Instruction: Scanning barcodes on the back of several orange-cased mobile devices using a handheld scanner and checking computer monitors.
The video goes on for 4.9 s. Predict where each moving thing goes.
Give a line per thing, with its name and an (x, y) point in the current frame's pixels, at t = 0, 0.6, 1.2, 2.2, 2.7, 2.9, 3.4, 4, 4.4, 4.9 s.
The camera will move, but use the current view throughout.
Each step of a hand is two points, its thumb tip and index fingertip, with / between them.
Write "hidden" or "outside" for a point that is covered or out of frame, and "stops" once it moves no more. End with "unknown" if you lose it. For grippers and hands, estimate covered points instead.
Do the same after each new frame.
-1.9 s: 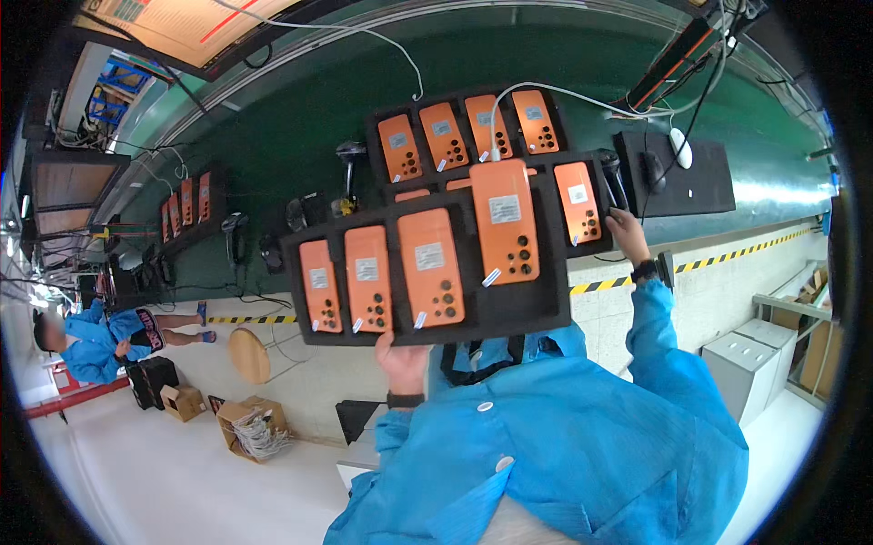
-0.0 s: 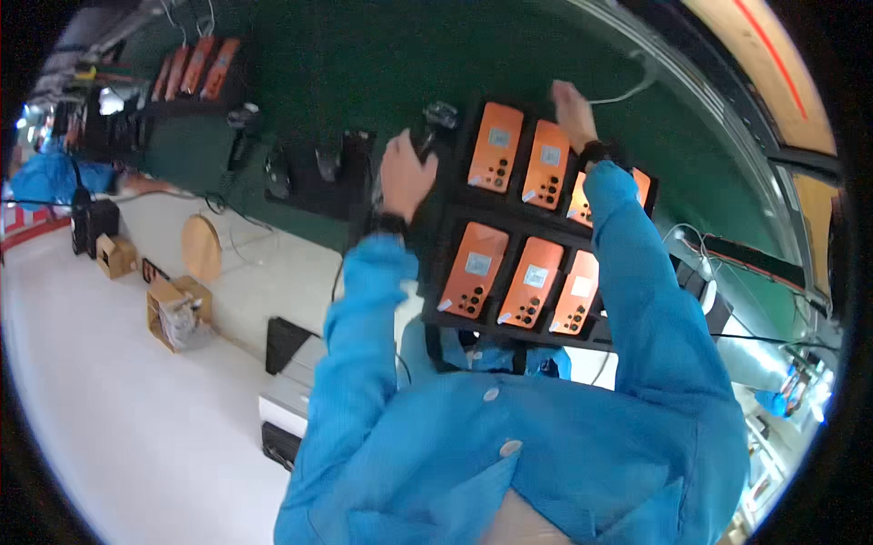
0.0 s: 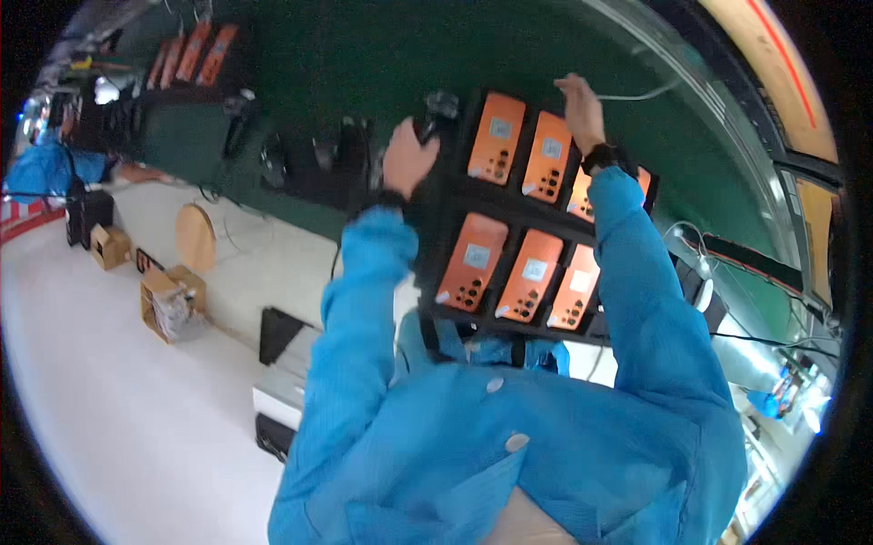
orange phone: (472, 262) (472, 262) (472, 262) (476, 265) (486, 245) (498, 252) (490, 266) (464, 234) stops
orange phone: hidden (636, 280) (636, 280) (636, 280) (636, 280) (636, 280) (636, 280) (634, 280) (622, 300) (622, 300)
black barcode scanner with yellow tag: (435, 117) (432, 278) (462, 282) (427, 156) stops
long white USB cable: (630, 97) (606, 172) (557, 156) (578, 116) (650, 95) (639, 126) (612, 173) (561, 51) stops
white USB cable: (701, 237) (701, 237) (701, 237) (701, 237) (701, 237) (701, 237) (701, 237) (704, 241) (692, 271) (702, 294)
left hand: (436, 142)/(416, 121) (439, 299)/(431, 290) (464, 297)/(458, 292) (502, 250)/(497, 215) (501, 258)/(487, 223) (507, 271)/(491, 239) (509, 284)/(484, 244) (532, 241)/(530, 215) (580, 273)/(588, 226) (577, 272)/(585, 218)
right hand: (559, 97)/(558, 90) (493, 253)/(517, 201) (492, 246)/(519, 197) (525, 269)/(525, 261) (523, 248)/(520, 234) (508, 248)/(503, 243) (497, 262)/(493, 251) (650, 231)/(652, 238) (659, 252)/(653, 253) (639, 292)/(652, 294)

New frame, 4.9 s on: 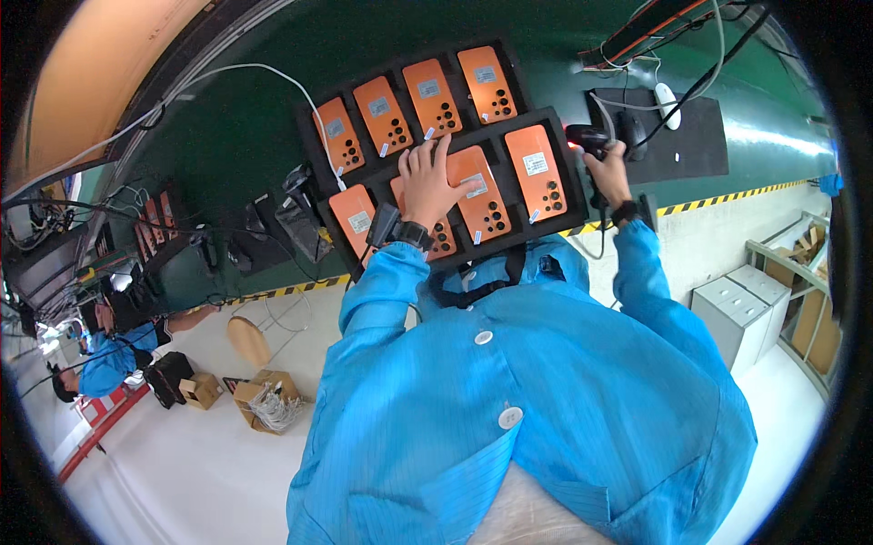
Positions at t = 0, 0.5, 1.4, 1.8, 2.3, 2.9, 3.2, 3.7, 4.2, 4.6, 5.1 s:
black foam tray of orange phones: (454, 195) (454, 195) (454, 195) (454, 195) (454, 195) (458, 198) (431, 127) (404, 90) stops
orange phone: (356, 219) (356, 219) (356, 219) (356, 219) (356, 219) (370, 224) (335, 158) (327, 119) stops
orange phone: (477, 193) (477, 193) (489, 196) (496, 213) (489, 200) (488, 175) (460, 99) (430, 70) stops
orange phone: (536, 172) (536, 172) (536, 172) (536, 172) (536, 172) (545, 170) (526, 99) (496, 66) (496, 66) (496, 66) hidden
black barcode scanner: (591, 142) (508, 194) (575, 127) (575, 127) (575, 127) (575, 127) hidden hidden hidden hidden hidden
white USB cable: (641, 106) (616, 138) (613, 153) (614, 171) (594, 145) (479, 13) (479, 13) (479, 13) (479, 13) hidden hidden
left hand: (480, 184)/(446, 136) (480, 176)/(448, 137) (493, 186)/(486, 171) (497, 198)/(492, 184) (487, 187)/(475, 170) (359, 250)/(350, 252) (317, 182)/(315, 182) (339, 194)/(334, 184) (302, 332)/(309, 326) (261, 346)/(269, 342) (207, 318)/(215, 316)
right hand: (584, 155)/(604, 148) (515, 216)/(534, 199) (515, 159)/(510, 150) (500, 176)/(497, 169) (495, 176)/(488, 156) (577, 175)/(585, 162) (564, 105)/(570, 92) (537, 119)/(536, 103) (248, 343)/(253, 340) (163, 243)/(170, 242) (168, 180)/(177, 172)

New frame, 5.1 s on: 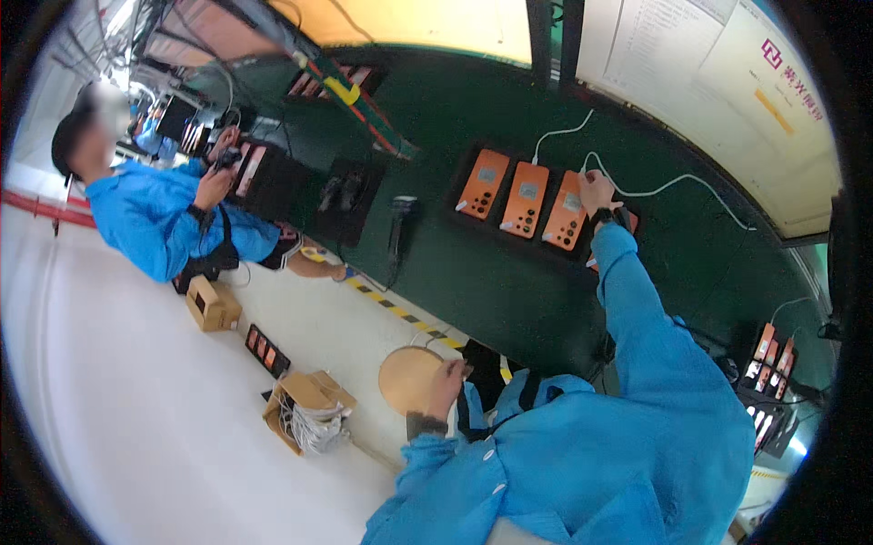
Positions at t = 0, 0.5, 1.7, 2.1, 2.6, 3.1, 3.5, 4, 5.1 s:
black foam tray of orange phones: (331, 82) (331, 82) (331, 82) (331, 82) (339, 86) (441, 90) (553, 169) (533, 206) (533, 206)
orange phone: hidden hidden hidden hidden (379, 95) (506, 105) (637, 226) (603, 234) (603, 234)
orange phone: hidden hidden hidden (286, 73) (299, 81) (375, 77) (476, 110) (460, 173) (460, 173)
white USB cable: (655, 188) (628, 202) (674, 224) (695, 202) stops
white USB cable: (562, 131) (543, 135) (562, 136) (459, 159) (287, 113) (319, 110) (435, 143) (478, 152) (527, 151)
left hand: (461, 364)/(464, 365) (536, 184)/(533, 176) (545, 166)/(540, 168) (445, 229)/(454, 241) (277, 219)/(304, 223) (318, 202)/(338, 213) (371, 171)/(387, 175) (404, 187)/(409, 191) (604, 236)/(606, 190)
right hand: (577, 174)/(587, 179) (598, 182)/(597, 188) (600, 246)/(600, 254) (485, 140)/(483, 142) (402, 103)/(408, 102) (529, 114)/(540, 108) (616, 298)/(642, 294) (627, 271)/(637, 265) (612, 341)/(618, 339)

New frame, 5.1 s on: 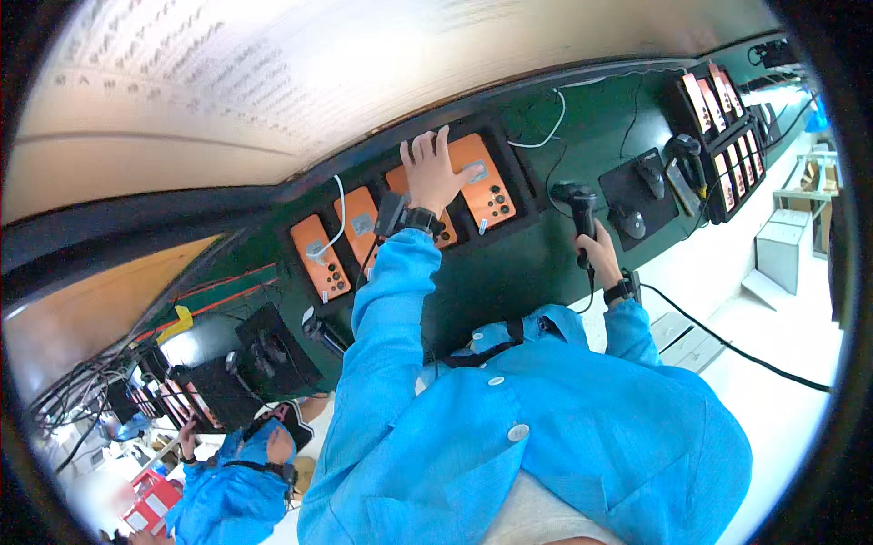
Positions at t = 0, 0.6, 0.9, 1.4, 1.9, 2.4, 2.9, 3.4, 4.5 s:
orange phone: (482, 181) (482, 181) (482, 181) (482, 181) (486, 178) (511, 190) (510, 199) (506, 200) (490, 194)
white USB cable: (552, 129) (552, 129) (552, 129) (552, 129) (573, 118) (655, 173) (590, 177) (577, 196) (529, 186)
black barcode scanner: (578, 207) (513, 190) (514, 188) (570, 188) hidden hidden hidden (556, 209) (556, 209)
left hand: (482, 168)/(444, 127) (473, 162)/(444, 126) (479, 163)/(444, 125) (478, 187)/(449, 174) (477, 168)/(469, 160) (509, 170)/(500, 153) (502, 179)/(494, 166) (504, 182)/(485, 163) (450, 224)/(437, 209)
right hand: (574, 239)/(577, 229) (512, 213)/(512, 211) (518, 214)/(518, 211) (573, 201)/(578, 199) (540, 123)/(532, 129) (544, 122)/(538, 118) (493, 159)/(491, 158) (510, 157)/(503, 151) (500, 164)/(491, 142)

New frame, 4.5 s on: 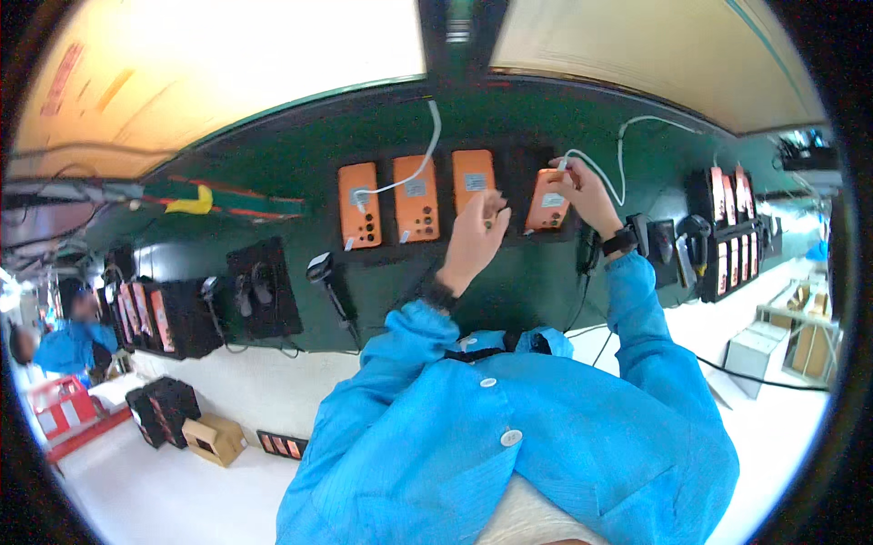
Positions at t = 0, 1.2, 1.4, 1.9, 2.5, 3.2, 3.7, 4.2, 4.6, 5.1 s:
orange phone: (548, 200) (535, 164) stops
orange phone: (360, 204) (360, 204) (360, 204) (360, 204) (360, 204) (369, 208) (366, 220) (361, 222) (369, 199) (374, 191)
white USB cable: (617, 184) (592, 130) stops
white USB cable: (424, 158) (407, 172) (408, 172) (420, 163) (444, 170) (450, 177) (394, 188) (375, 178) (393, 119) (413, 103)
black barcode scanner with white label: (326, 279) (344, 228) (347, 223) (336, 213) (309, 205) (306, 216) (306, 216) (306, 216) (306, 216) hidden
left hand: (507, 213)/(498, 197) (362, 244)/(360, 248) (364, 241)/(362, 246) (356, 232)/(356, 244) (337, 215)/(338, 220) (370, 185)/(362, 174) (370, 216)/(360, 202) (367, 212)/(350, 191) (353, 247)/(343, 237) (495, 337)/(499, 325)
right hand: (560, 182)/(558, 162) (377, 189)/(380, 174) (377, 186)/(379, 174) (382, 182)/(382, 175) (385, 197)/(400, 184) (405, 200)/(408, 196) (360, 197)/(358, 192) (346, 202)/(350, 199) (375, 163)/(373, 139) (477, 354)/(473, 340)

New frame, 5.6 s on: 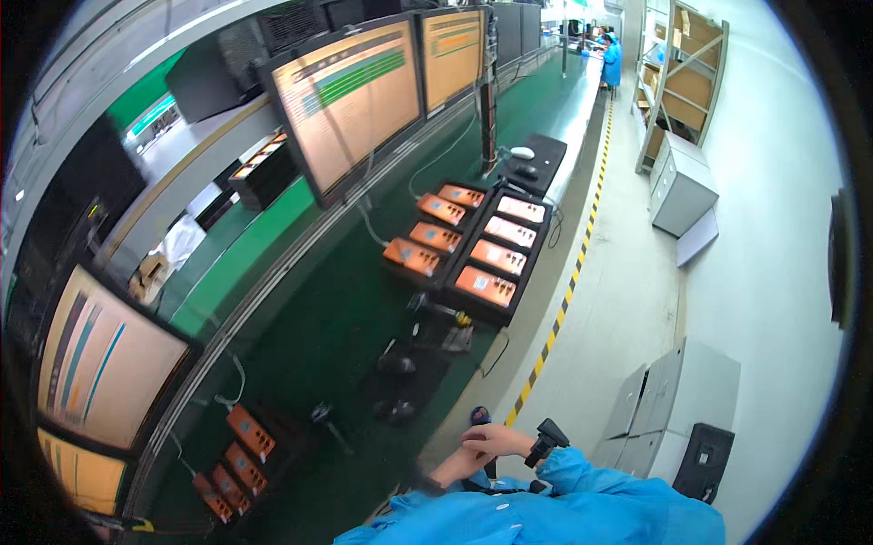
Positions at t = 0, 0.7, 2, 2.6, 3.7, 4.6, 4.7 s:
black barcode scanner with yellow tag: (430, 308) (430, 308) (433, 264) (417, 263) (403, 312) (390, 301) (396, 312)
long white USB cable: (368, 222) (368, 222) (372, 238) (371, 238) (368, 238) (400, 222) (407, 221)
left hand: (491, 454)/(490, 444) (490, 305)/(487, 309) (443, 260)/(440, 272) (427, 256)/(425, 272) (417, 301)/(417, 316) (404, 289)/(399, 307) (403, 303)/(393, 322)
right hand: (467, 444)/(464, 439) (461, 235)/(463, 239) (430, 238)/(421, 224) (431, 241)/(419, 226) (427, 241)/(417, 228) (435, 251)/(435, 245) (430, 254)/(433, 251)

